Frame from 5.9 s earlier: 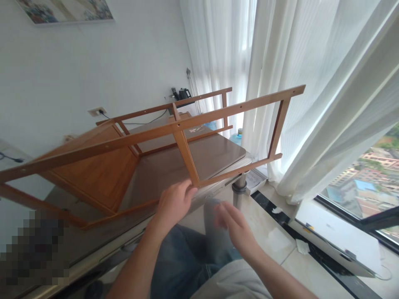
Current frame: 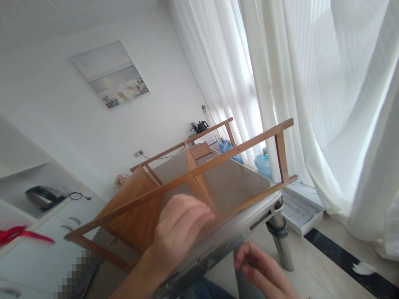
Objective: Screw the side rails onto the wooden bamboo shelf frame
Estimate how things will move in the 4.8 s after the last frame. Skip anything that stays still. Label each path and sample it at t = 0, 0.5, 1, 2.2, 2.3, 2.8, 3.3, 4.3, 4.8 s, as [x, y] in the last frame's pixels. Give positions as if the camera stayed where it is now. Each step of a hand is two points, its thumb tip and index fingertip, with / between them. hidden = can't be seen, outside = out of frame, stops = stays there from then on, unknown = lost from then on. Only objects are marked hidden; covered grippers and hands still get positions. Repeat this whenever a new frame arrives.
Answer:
bamboo shelf frame with side rails: [195, 184] [195, 184] [195, 184] [192, 187] [192, 187] [190, 186] [187, 180] [186, 184] [185, 184]
left hand: [203, 215]/[208, 215] [215, 237]/[218, 240] [228, 260]/[224, 255] [193, 177]/[199, 166] [193, 176]/[198, 166] [187, 168]/[193, 160] [181, 159]/[187, 150] [181, 157]/[194, 152] [179, 157]/[191, 160]
right hand: [238, 257]/[233, 259] [218, 245]/[217, 236] [227, 249]/[232, 265] [223, 261]/[218, 268] [223, 260]/[218, 267] [221, 260]/[216, 268] [220, 260]/[215, 270] [187, 155]/[182, 158] [185, 154]/[182, 158]

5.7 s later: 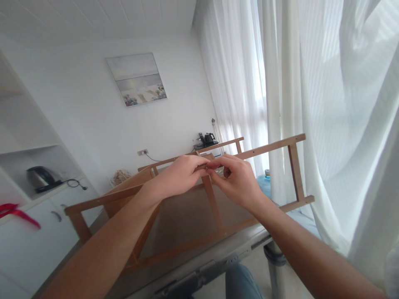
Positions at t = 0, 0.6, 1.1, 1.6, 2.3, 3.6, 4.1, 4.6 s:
silver hex key: hidden hidden hidden hidden [232, 202] [216, 191] stops
left hand: [208, 169]/[218, 172] [217, 182]/[220, 180] [216, 184]/[219, 180] stops
right hand: [213, 171]/[209, 169] [245, 202]/[233, 194] [247, 225]/[237, 225] [235, 247]/[229, 232] [242, 213]/[237, 209] [221, 199]/[216, 199] [219, 205]/[216, 196] [219, 196]/[217, 197]

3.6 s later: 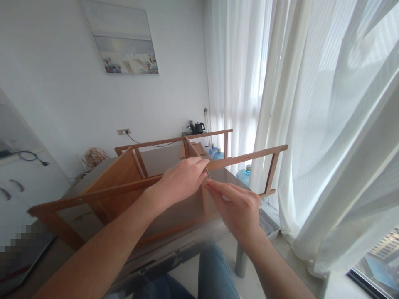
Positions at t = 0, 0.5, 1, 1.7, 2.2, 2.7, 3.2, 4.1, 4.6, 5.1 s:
right hand: [213, 186]/[207, 185] [209, 191]/[208, 182] [211, 182]/[208, 183] [216, 181]/[216, 177] [216, 184]/[214, 181] [214, 185]/[210, 181] [213, 191]/[210, 182] [212, 182]/[211, 182] [216, 180]/[218, 175] [217, 183]/[217, 180]

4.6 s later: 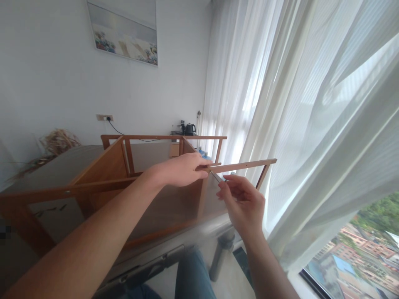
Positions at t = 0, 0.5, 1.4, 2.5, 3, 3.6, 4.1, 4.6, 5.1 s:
right hand: [223, 185]/[224, 180] [223, 188]/[223, 184] [223, 190]/[219, 186] [227, 185]/[224, 184] [222, 186]/[218, 186] [219, 186]/[214, 185] [217, 193]/[215, 185] [217, 186]/[215, 184] [221, 182]/[218, 179]

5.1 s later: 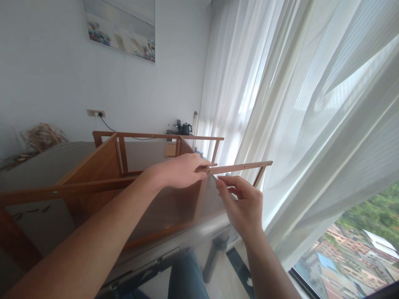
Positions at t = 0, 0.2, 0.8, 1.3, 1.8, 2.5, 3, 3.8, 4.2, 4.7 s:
right hand: [220, 183]/[218, 180] [222, 184]/[220, 178] [224, 189]/[220, 182] [220, 186]/[221, 183] [221, 187]/[220, 186] [222, 186]/[221, 184] [221, 188]/[218, 185] [217, 193]/[215, 184] [218, 189]/[217, 184] [217, 188]/[215, 185]

